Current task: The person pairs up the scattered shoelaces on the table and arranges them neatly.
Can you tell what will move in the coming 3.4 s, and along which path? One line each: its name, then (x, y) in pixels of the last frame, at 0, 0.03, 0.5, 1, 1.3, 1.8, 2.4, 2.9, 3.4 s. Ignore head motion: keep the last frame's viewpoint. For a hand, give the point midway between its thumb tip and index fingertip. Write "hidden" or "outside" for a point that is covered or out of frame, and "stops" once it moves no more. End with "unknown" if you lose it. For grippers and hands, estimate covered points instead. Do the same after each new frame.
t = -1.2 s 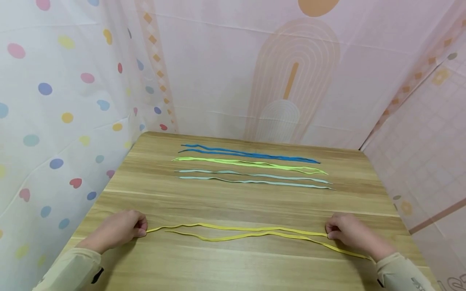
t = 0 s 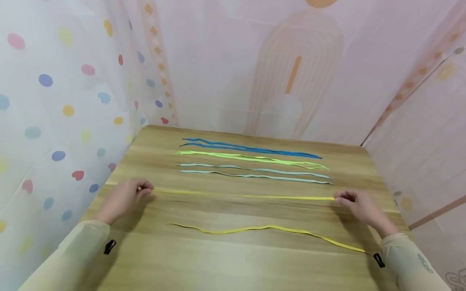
yellow shoelace: (245, 196) (246, 195) (250, 180) (251, 186) stops
left hand: (144, 192) (145, 189) (157, 171) (158, 176) (161, 177) (157, 180) (155, 216) (159, 225) (160, 224)
right hand: (322, 200) (322, 197) (324, 184) (324, 190) (322, 192) (327, 195) (356, 214) (344, 244) (343, 249)

